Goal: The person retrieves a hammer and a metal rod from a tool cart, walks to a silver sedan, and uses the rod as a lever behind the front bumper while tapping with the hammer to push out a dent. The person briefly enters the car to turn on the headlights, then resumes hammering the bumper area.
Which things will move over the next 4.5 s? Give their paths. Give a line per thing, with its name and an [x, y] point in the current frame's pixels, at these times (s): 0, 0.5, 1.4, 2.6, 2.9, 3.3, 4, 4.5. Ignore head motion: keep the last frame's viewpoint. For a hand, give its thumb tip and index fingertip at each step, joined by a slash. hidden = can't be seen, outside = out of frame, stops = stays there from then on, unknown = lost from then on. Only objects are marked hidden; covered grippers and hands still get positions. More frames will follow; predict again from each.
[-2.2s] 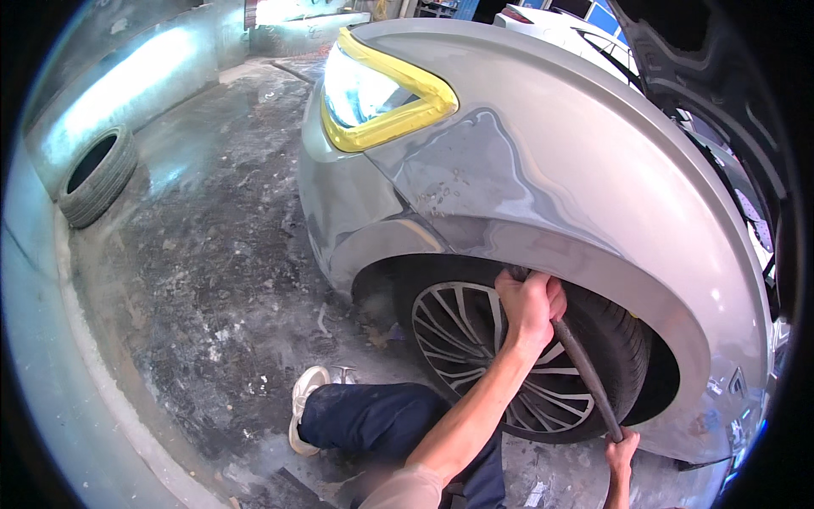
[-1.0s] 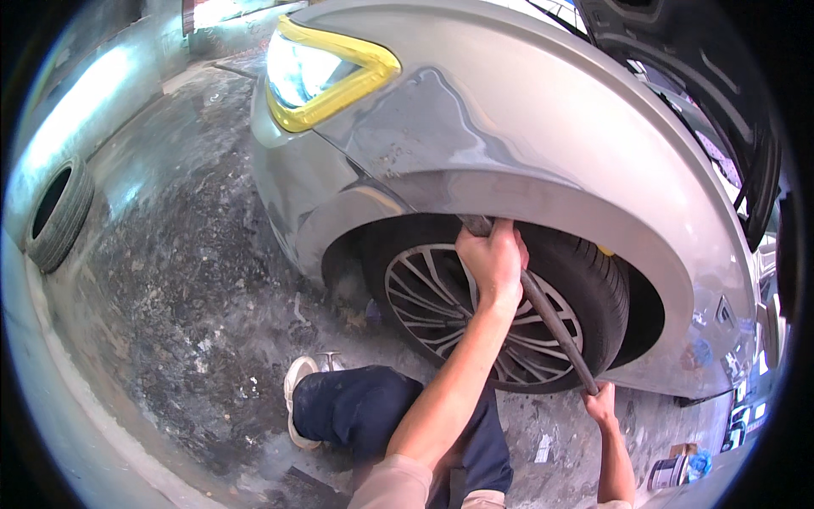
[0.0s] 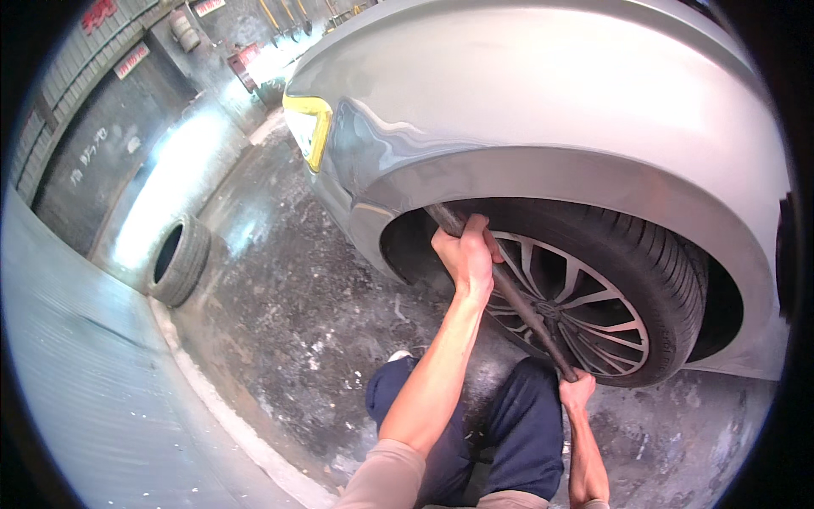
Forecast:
long metal pry rod: [511, 293] [510, 294] [524, 292] [500, 281] [511, 283] [542, 273] [560, 278] [560, 280]
wooden-handled hammer: [425, 358] [425, 358] [425, 358] [432, 365] [500, 393] [615, 385] [376, 123] [393, 124]
left hand: [481, 214]/[480, 225] [478, 216]/[481, 226] [502, 233]/[502, 244] [539, 303]/[540, 321] [544, 297]/[541, 313] [558, 293]/[557, 313] stops
right hand: [567, 376]/[568, 379] [570, 380]/[573, 381] [576, 380]/[578, 379] [431, 385]/[441, 377] [511, 413]/[512, 413] [629, 427]/[630, 408] [432, 198]/[338, 140] [452, 206]/[374, 139]

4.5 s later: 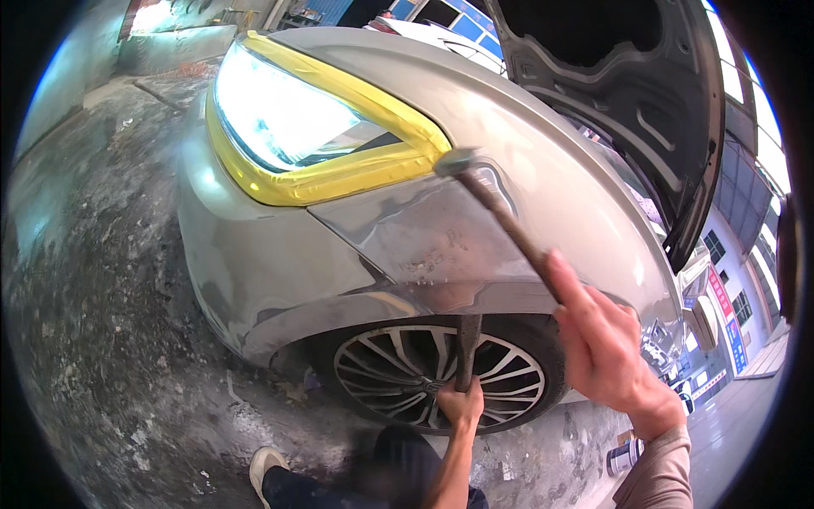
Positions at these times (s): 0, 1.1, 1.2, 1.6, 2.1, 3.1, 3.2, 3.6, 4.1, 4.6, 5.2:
wooden-handled hammer: [509, 223] [486, 238] [492, 231] [569, 227] [590, 248] [535, 234] [517, 225] [539, 248] [519, 237] [500, 227] [493, 244]
left hand: [473, 375]/[467, 391] [471, 374]/[471, 383] [472, 372]/[471, 381] [469, 376]/[467, 389] [484, 372]/[480, 389] [481, 369]/[479, 384] [481, 369]/[480, 383] stops
right hand: [569, 323]/[561, 254] [557, 330]/[543, 268] [553, 327]/[536, 259] [594, 315]/[595, 258] [604, 326]/[609, 277] [577, 319]/[569, 256] [569, 322]/[553, 255] [574, 333]/[576, 280] [565, 327]/[545, 262] [560, 330]/[544, 265] [552, 334]/[533, 275]

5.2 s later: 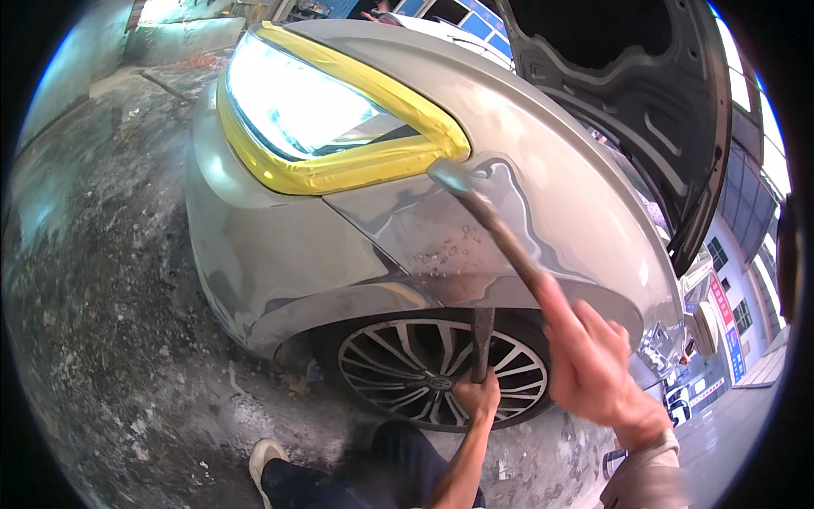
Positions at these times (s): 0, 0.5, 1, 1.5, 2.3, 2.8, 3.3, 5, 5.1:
long metal pry rod: [481, 354] [480, 357] [485, 354] [485, 354] [465, 355] [460, 367] [461, 366] [463, 359] [463, 358]
wooden-handled hammer: [504, 239] [578, 232] [569, 249] [543, 236] [579, 249] [566, 236] [566, 228] [529, 261] [532, 258]
left hand: [487, 365]/[486, 374] [488, 372]/[487, 383] [494, 365]/[492, 374] [494, 361]/[494, 370] [472, 369]/[471, 380] [482, 389]/[466, 401] [477, 387]/[465, 399] [473, 368]/[469, 382] [473, 368]/[469, 382]
right hand: [560, 329]/[545, 269] [598, 314]/[599, 261] [588, 324]/[586, 275] [582, 317]/[574, 260] [600, 323]/[600, 276] [592, 317]/[592, 267] [593, 313]/[594, 260] [589, 347]/[572, 297] [589, 345]/[573, 293]

